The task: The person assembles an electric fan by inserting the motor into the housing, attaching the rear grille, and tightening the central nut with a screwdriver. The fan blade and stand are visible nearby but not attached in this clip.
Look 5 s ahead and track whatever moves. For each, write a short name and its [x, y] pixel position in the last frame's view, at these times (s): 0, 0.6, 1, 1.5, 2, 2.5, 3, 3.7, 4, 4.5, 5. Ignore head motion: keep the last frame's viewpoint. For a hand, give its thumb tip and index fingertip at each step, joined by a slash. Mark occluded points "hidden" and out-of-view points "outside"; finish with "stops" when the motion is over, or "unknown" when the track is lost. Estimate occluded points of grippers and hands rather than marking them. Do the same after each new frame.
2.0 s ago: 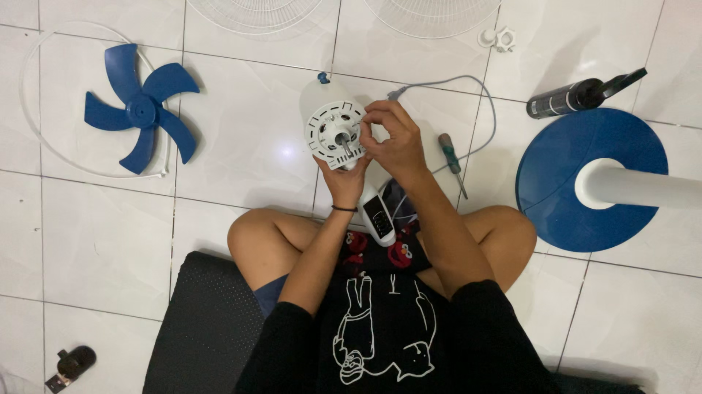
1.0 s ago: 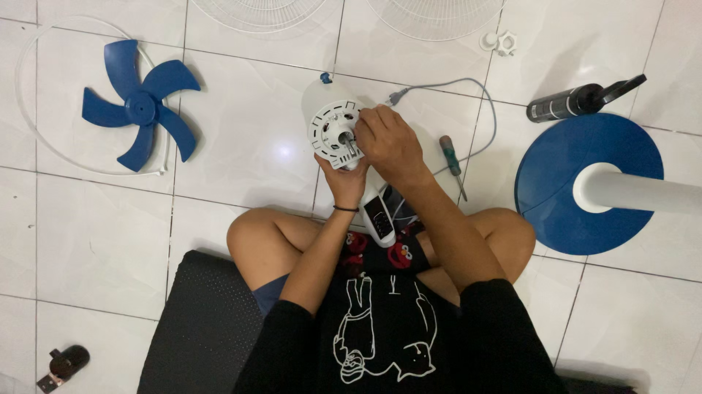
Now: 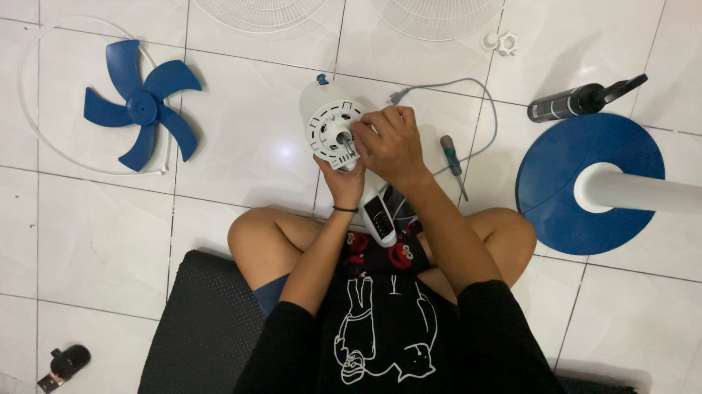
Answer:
green-handled screwdriver: [453, 163] [453, 163] [453, 163] [453, 163] [453, 163] [453, 163] [453, 163] [453, 163] [453, 163] [454, 160] [460, 145]
right hand: [355, 134]/[356, 127] [353, 130]/[356, 125] [357, 131]/[357, 125] [356, 129]/[359, 125] [356, 129]/[360, 125] [358, 128]/[359, 125] [357, 127]/[361, 124] [356, 130]/[358, 125] [355, 129]/[358, 125] [444, 153]/[457, 144] [455, 144]/[482, 121]

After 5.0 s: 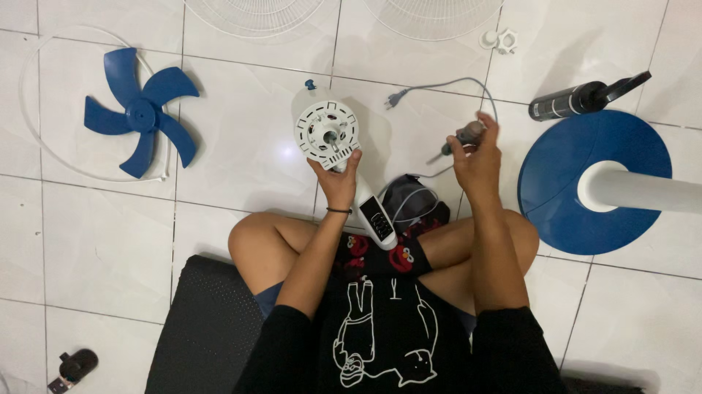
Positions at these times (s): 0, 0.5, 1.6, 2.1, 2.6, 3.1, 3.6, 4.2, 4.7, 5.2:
green-handled screwdriver: [455, 143] [399, 146] [379, 152] [378, 146] [358, 160] [357, 157] [360, 149] [368, 148] [373, 144] [374, 144]
left hand: [357, 152]/[316, 141] [356, 153]/[318, 143] [355, 153]/[318, 145] [354, 152]/[316, 144] [348, 156]/[310, 145] [344, 155]/[311, 145] stops
right hand: [452, 142]/[477, 118] [405, 158]/[437, 144] [382, 165]/[406, 153] [380, 159]/[407, 141] [365, 182]/[363, 180] [361, 173]/[352, 165] [355, 166]/[364, 151] [374, 173]/[367, 157] [365, 162]/[369, 148] [362, 167]/[375, 138]

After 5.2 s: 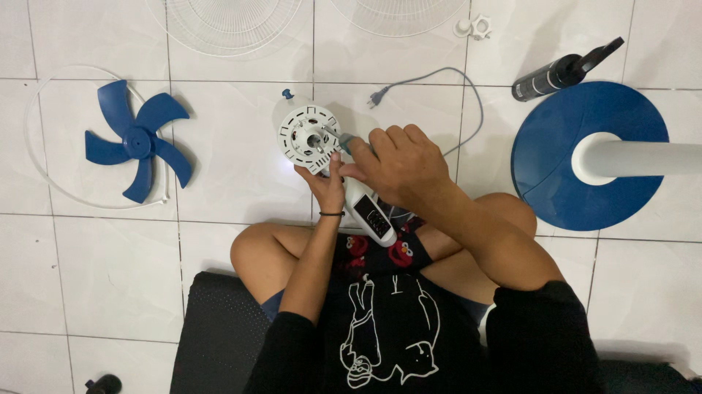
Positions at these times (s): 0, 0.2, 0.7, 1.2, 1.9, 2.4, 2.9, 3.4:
right hand: [346, 167]/[356, 138] [371, 178]/[356, 151] [361, 162]/[351, 143] [348, 171]/[357, 145] [379, 174]/[357, 143] [353, 167]/[362, 145] [365, 163]/[388, 159] [354, 167]/[348, 154]

